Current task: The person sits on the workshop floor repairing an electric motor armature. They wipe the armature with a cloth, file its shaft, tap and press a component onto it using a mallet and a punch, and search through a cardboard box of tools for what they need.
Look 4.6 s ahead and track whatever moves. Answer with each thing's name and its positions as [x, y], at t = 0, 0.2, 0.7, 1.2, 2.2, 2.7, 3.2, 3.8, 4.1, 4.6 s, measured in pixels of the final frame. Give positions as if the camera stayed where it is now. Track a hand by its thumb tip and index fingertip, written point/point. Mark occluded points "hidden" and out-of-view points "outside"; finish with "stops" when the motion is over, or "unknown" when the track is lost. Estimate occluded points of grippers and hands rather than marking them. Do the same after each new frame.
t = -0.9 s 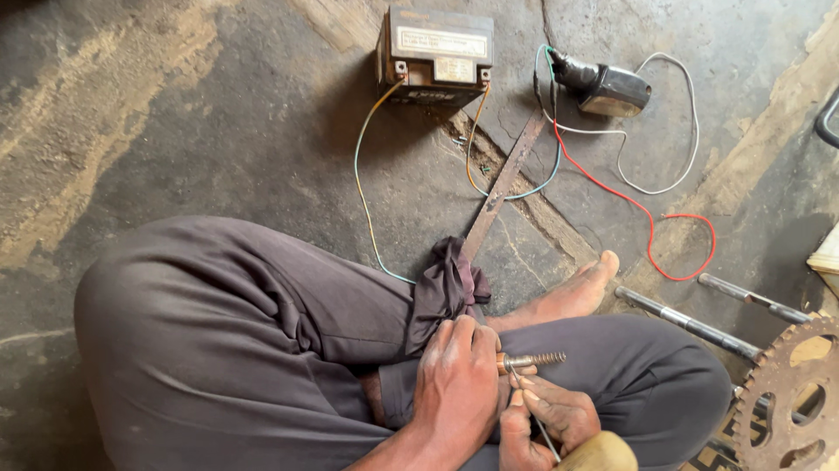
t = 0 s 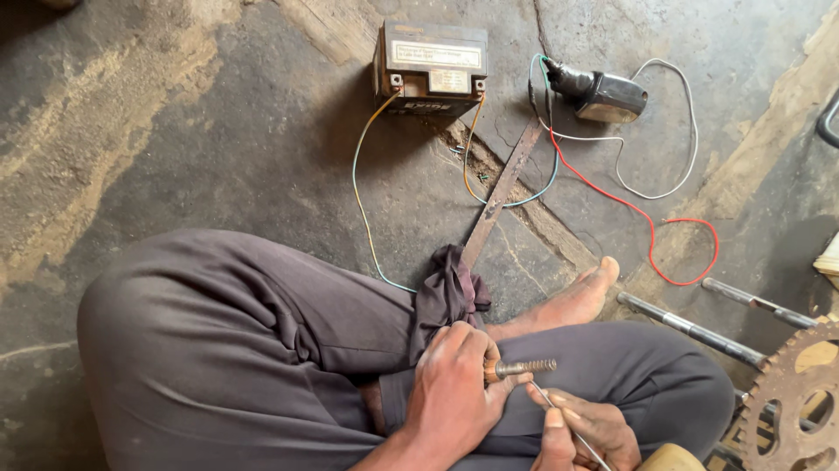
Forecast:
yellow-handled screwdriver: [600, 462] [578, 449] [498, 422] [533, 440] [571, 442] [570, 450] [574, 451] [578, 454] [584, 459] [585, 459]
left hand: [524, 378]/[488, 367] [520, 381]/[484, 366] [500, 387]/[487, 354] [517, 394]/[489, 356] [529, 385]/[497, 372] [520, 388]/[497, 375] [522, 388]/[497, 373] [522, 388]/[497, 374] [520, 391]/[497, 374] [508, 395]/[501, 372]
right hand: [559, 411]/[566, 406] [547, 423]/[560, 417] [516, 430]/[521, 421] [515, 407]/[514, 392] [542, 419]/[545, 404] [542, 416]/[548, 403] [539, 422]/[541, 404] [541, 414]/[551, 407] [545, 414]/[541, 393] [542, 406]/[522, 395]

